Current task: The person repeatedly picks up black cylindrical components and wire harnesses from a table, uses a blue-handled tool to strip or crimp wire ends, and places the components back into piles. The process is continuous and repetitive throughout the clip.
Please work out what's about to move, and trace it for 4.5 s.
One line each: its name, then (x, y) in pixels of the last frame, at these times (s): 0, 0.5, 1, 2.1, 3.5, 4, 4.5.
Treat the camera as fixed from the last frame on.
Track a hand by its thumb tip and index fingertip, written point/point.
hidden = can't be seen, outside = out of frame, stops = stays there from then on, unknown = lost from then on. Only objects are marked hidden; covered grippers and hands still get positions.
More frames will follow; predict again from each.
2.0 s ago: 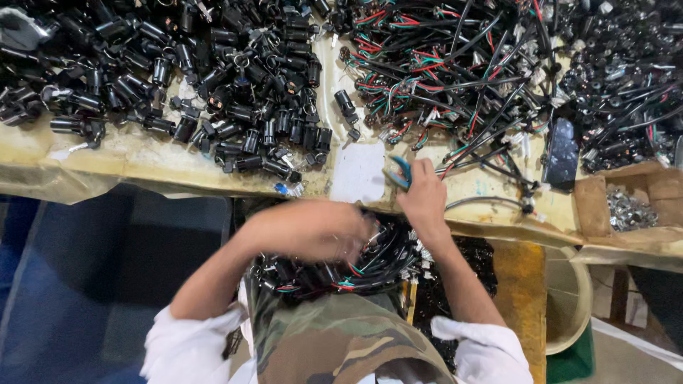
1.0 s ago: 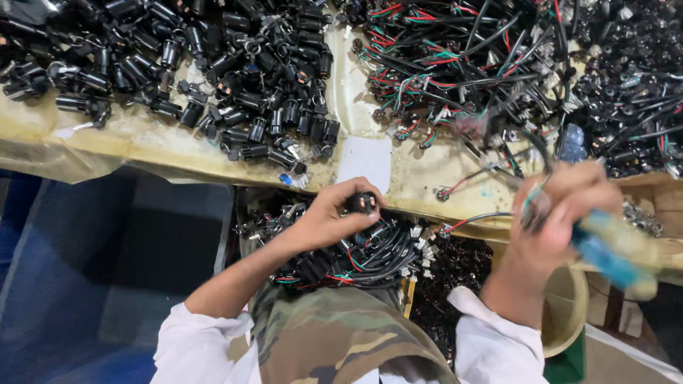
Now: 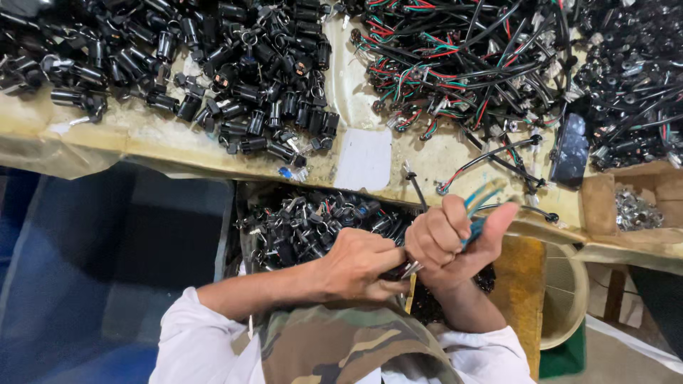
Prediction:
blue-handled pliers: (467, 219) (520, 270) (571, 212) (375, 181) (457, 198) (586, 174) (380, 167)
black cylindrical key switch: (393, 271) (333, 272) (322, 278) hidden hidden hidden hidden
black cylindrical key switch: hidden hidden hidden (349, 187) (325, 262) hidden hidden
black cylindrical key switch: (330, 125) (330, 125) (330, 125) (330, 125) (330, 125) (330, 127) (350, 192)
black wire harness: (417, 192) (401, 301) (376, 292) hidden hidden hidden hidden
black wire harness: (523, 209) (523, 209) hidden (419, 142) (371, 274) hidden hidden
black wire harness: (486, 157) (486, 157) (486, 157) (486, 157) (489, 157) (494, 158) (443, 138)
left hand: (399, 281)/(385, 267) (334, 302)/(359, 287) (334, 240)/(337, 225) (350, 205)/(362, 184) (325, 300)/(356, 273) (334, 142)/(326, 126) (361, 210)/(358, 182)
right hand: (512, 228)/(459, 247) (481, 256)/(491, 249) (547, 183)/(547, 193) (376, 188)/(380, 173) (451, 207)/(450, 181) (513, 153)/(518, 153) (384, 177)/(388, 163)

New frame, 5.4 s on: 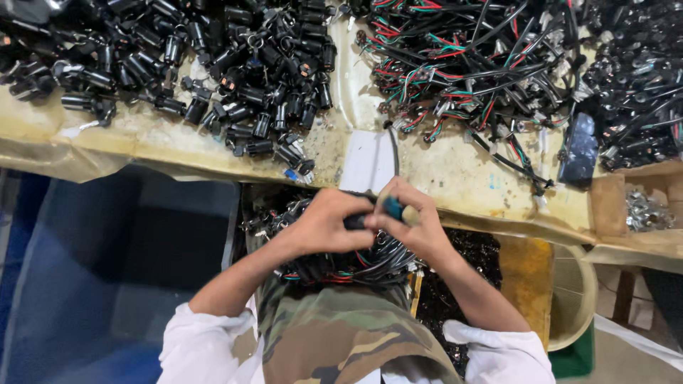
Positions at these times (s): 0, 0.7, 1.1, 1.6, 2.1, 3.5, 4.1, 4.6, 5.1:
blue-handled pliers: (396, 210) (473, 242) (485, 195) (410, 131) (429, 136) (389, 168) (425, 221) (496, 250) (469, 118)
black cylindrical key switch: (357, 221) (387, 270) (354, 279) hidden hidden hidden hidden hidden hidden
black cylindrical key switch: hidden hidden hidden hidden (292, 104) (328, 170) (362, 223) (387, 263) (348, 273)
black wire harness: (395, 158) (394, 189) (405, 222) hidden hidden hidden hidden hidden hidden
black wire harness: hidden hidden hidden hidden hidden (438, 119) (421, 144) (392, 188) (406, 238)
left hand: (372, 241)/(373, 224) (392, 280)/(379, 266) (375, 298)/(367, 278) (326, 134)/(308, 120) (301, 104)/(291, 95) (336, 182)/(342, 169) (372, 241)/(371, 225) (395, 267)/(387, 253) (363, 289)/(374, 271)
right hand: (366, 229)/(376, 219) (517, 261)/(455, 262) (452, 208)/(444, 208) (404, 146)/(415, 128) (445, 145)/(439, 129) (389, 180)/(391, 164) (402, 212)/(401, 209) (529, 283)/(465, 255) (454, 122)/(465, 101)

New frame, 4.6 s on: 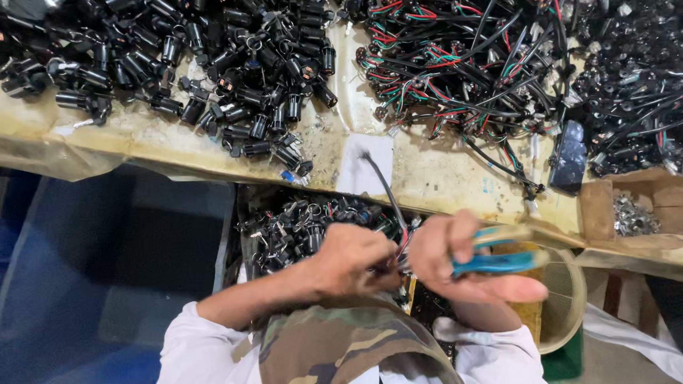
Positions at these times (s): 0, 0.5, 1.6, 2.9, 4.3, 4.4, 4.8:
blue-handled pliers: (489, 253) (462, 126) (475, 169) (351, 115) (362, 180) (363, 182) (440, 214)
black cylindrical key switch: (382, 267) (344, 275) hidden hidden hidden hidden hidden
black cylindrical key switch: hidden hidden hidden hidden (322, 202) (326, 198) (354, 220)
black wire harness: (388, 192) (402, 242) (389, 278) hidden hidden hidden hidden
tangled bunch of wire harnesses: (459, 59) (459, 59) (475, 87) (462, 82) stops
left hand: (391, 270)/(382, 257) (359, 292)/(370, 274) (342, 295)/(373, 276) (353, 62)/(342, 49) (356, 214)/(327, 187) (362, 215)/(337, 186) (368, 234)/(374, 209)
right hand: (521, 285)/(459, 258) (449, 128)/(459, 109) (464, 151)/(485, 149) (367, 122)/(369, 113) (363, 188)/(363, 167) (364, 186)/(367, 171) (385, 212)/(393, 203)

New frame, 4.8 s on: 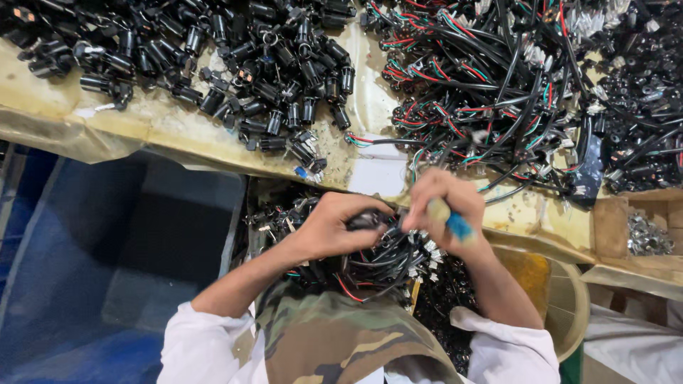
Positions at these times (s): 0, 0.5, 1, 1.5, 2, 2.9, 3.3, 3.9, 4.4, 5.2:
blue-handled pliers: (452, 221) (409, 232) (479, 246) (515, 295) (365, 163) (420, 169) (413, 226) (494, 291) (413, 213) (390, 183)
black cylindrical key switch: (365, 221) (370, 234) (389, 270) (396, 281) hidden hidden hidden hidden hidden hidden
black cylindrical key switch: (302, 153) (302, 153) (302, 153) (302, 153) (302, 153) (353, 191) (377, 244) (393, 279) hidden hidden
black cylindrical key switch: hidden hidden hidden hidden hidden (343, 114) (343, 114) (343, 114) (343, 114) (358, 163)
black wire harness: (418, 171) (392, 169) (391, 191) (392, 202) (388, 270) hidden hidden hidden hidden hidden
black wire harness: (393, 141) (393, 141) (393, 141) (393, 141) hidden hidden (399, 156) (413, 202) (393, 285) hidden
left hand: (378, 236)/(385, 211) (383, 257)/(371, 240) (400, 283)/(389, 262) (419, 289)/(410, 265) (325, 297)/(363, 265) (366, 211)/(366, 190) (385, 257)/(384, 242) (412, 291)/(409, 268) (337, 293)/(376, 274) (350, 161)/(370, 163)
right hand: (397, 215)/(406, 206) (378, 231)/(393, 222) (523, 267)/(453, 265) (556, 324)/(479, 310) (355, 167)/(365, 161) (389, 172)/(399, 166) (390, 261)/(385, 236) (494, 315)/(452, 293) (423, 203)/(414, 191) (380, 186)/(396, 174)

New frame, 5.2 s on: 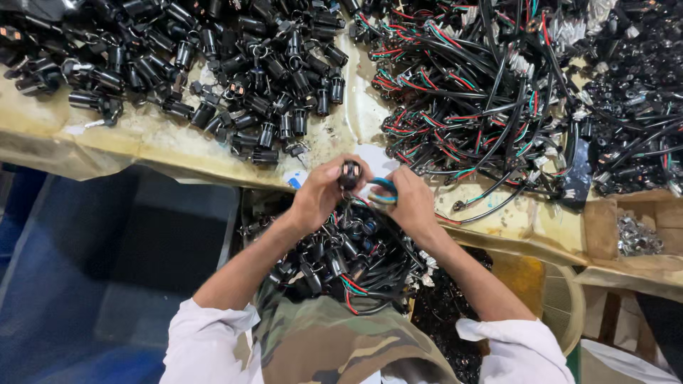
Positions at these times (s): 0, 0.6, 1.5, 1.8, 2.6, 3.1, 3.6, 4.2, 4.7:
blue-handled pliers: (382, 191) (415, 234) (495, 281) (467, 228) (378, 180) (379, 188) (397, 194) (404, 250) (486, 251)
black cylindrical key switch: (349, 174) (371, 236) (398, 268) hidden hidden hidden hidden hidden hidden
black cylindrical key switch: (337, 91) (337, 91) (337, 91) (337, 91) (338, 109) (359, 142) (343, 177) (372, 261) (392, 278)
black wire harness: (368, 203) (391, 172) (407, 206) (393, 294) hidden hidden hidden hidden hidden
black wire harness: (486, 213) (486, 213) (486, 213) (486, 213) (450, 195) (444, 201) (458, 222) (390, 191) (395, 214)
left hand: (341, 172)/(362, 173) (388, 260)/(391, 235) (406, 288)/(401, 265) (343, 311)/(371, 297) (339, 130)/(336, 111) (352, 134)/(375, 124) (346, 155)/(353, 167) (379, 277)/(379, 258) (400, 291)/(388, 272)
right hand: (373, 194)/(388, 182) (393, 248)/(401, 225) (502, 304)/(458, 287) (440, 225)/(460, 227) (379, 191)/(383, 171) (378, 197)/(384, 178) (387, 198)/(395, 190) (378, 263)/(381, 243) (530, 275)/(464, 270)

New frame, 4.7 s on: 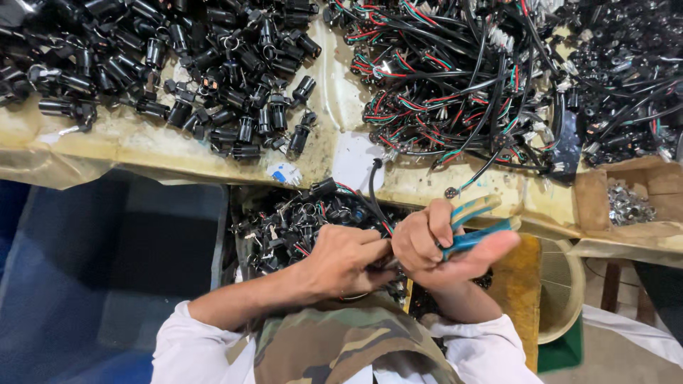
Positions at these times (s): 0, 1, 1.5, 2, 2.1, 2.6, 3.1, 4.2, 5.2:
blue-handled pliers: (470, 228) (429, 130) (457, 93) (395, 134) (362, 168) (372, 174) (393, 226) (411, 140) (367, 167)
black cylindrical key switch: (304, 89) (304, 89) (304, 89) (308, 83) (312, 92) (332, 170) (356, 236) hidden hidden
black cylindrical key switch: (299, 140) (299, 140) (299, 140) (299, 140) (299, 140) (299, 140) (299, 140) (299, 140) (316, 185)
black wire harness: (375, 197) (379, 281) hidden hidden hidden hidden hidden hidden hidden
black wire harness: hidden hidden hidden (440, 84) (421, 111) (412, 111) (366, 158) (372, 283) hidden
left hand: (389, 275)/(376, 257) (344, 295)/(363, 277) (346, 195)/(354, 170) (309, 99)/(298, 83) (315, 105)/(308, 84) (356, 180)/(336, 159) (370, 253)/(366, 235) (318, 305)/(355, 278) (306, 173)/(327, 186)
right hand: (513, 249)/(449, 249) (411, 118)/(425, 112) (443, 100)/(448, 96) (396, 139)/(397, 133) (364, 174)/(367, 155) (363, 177)/(369, 161) (372, 241)/(371, 227) (410, 131)/(413, 126) (360, 177)/(365, 159)

